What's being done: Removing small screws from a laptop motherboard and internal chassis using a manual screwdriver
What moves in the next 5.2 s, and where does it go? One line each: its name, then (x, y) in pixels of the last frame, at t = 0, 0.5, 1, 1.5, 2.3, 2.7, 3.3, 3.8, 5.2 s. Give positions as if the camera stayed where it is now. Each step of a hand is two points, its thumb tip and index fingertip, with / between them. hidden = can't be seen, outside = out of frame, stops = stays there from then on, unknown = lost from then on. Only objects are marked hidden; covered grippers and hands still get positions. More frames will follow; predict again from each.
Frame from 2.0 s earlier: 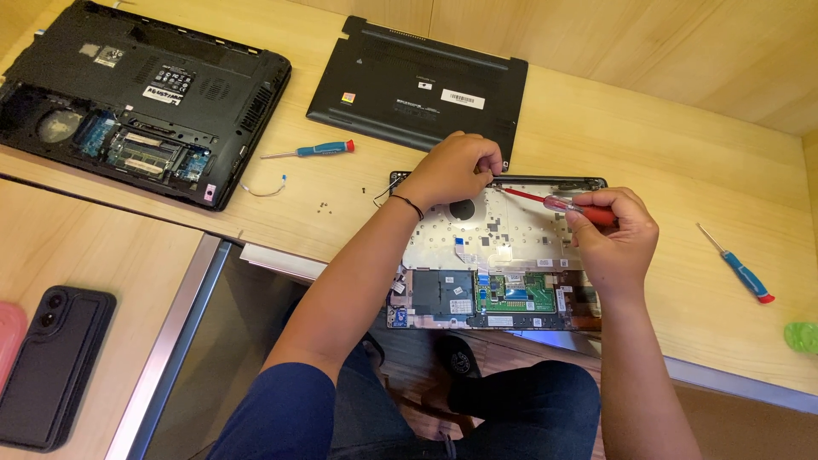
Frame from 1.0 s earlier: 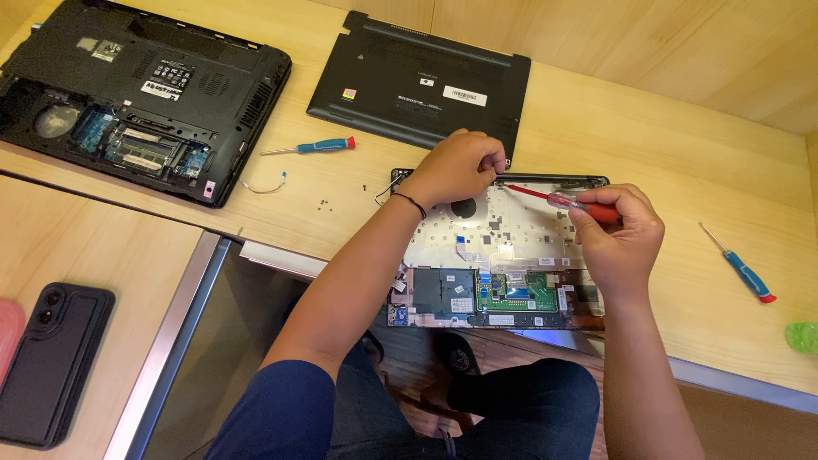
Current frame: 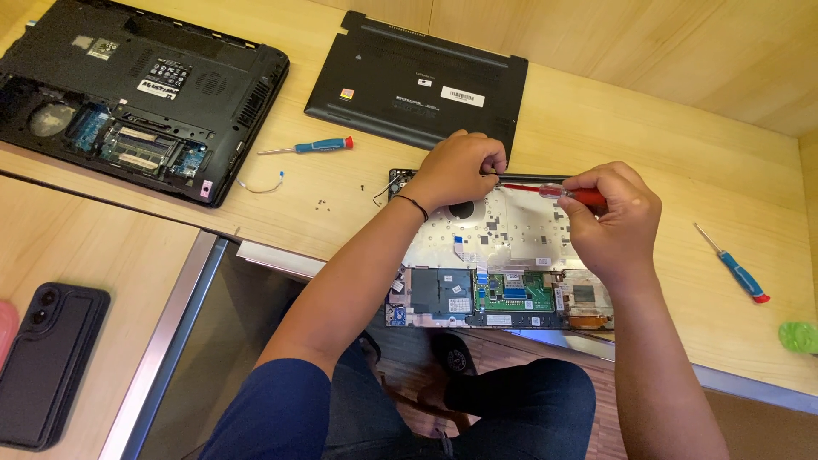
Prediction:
red-handled screwdriver: (562, 193) (552, 169) (542, 144) (517, 146) (519, 144) (521, 165) (502, 149) (530, 160) (613, 158)
left hand: (490, 180)/(498, 175) (500, 160)/(512, 158) (533, 167)/(528, 153) (526, 159)/(518, 155) (511, 151)/(522, 139) (517, 171)/(533, 143) (527, 175)/(535, 116) (508, 154)/(534, 116) (307, 233)/(305, 214)
right hand: (563, 196)/(570, 182) (549, 163)/(573, 152) (517, 134)/(552, 131) (525, 159)/(539, 132) (547, 145)/(520, 130) (509, 119)/(562, 161) (510, 149)/(527, 147) (533, 162)/(534, 148) (626, 134)/(641, 124)

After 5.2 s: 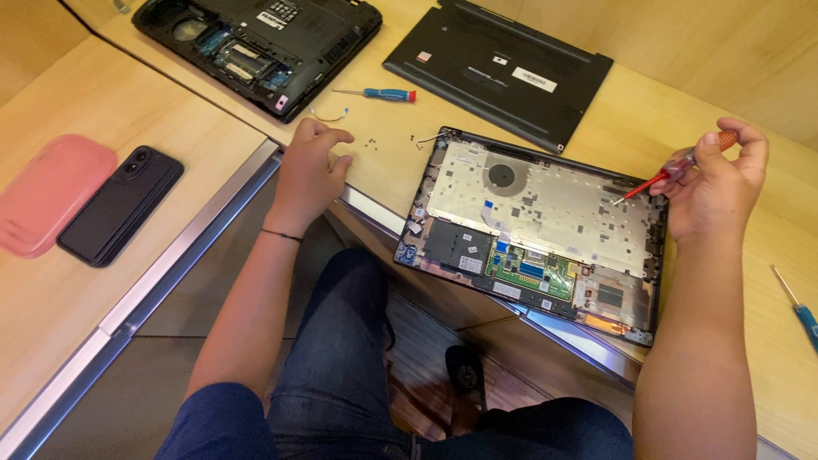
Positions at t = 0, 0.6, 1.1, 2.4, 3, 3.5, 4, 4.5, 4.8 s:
left hand: (349, 160)/(352, 141) (374, 151)/(373, 153) (518, 175)/(513, 171) (564, 176)/(575, 183) (565, 176)/(575, 180) (566, 181)/(577, 183) (570, 183)/(583, 187) (575, 184)/(583, 188) (577, 186)/(588, 188)
right hand: (702, 137)/(722, 127) (699, 140)/(718, 127) (719, 135)/(765, 122) (679, 140)/(740, 118) (679, 137)/(740, 118) (685, 135)/(741, 117) (702, 140)/(757, 119) (689, 145)/(745, 119) (688, 143)/(744, 119)

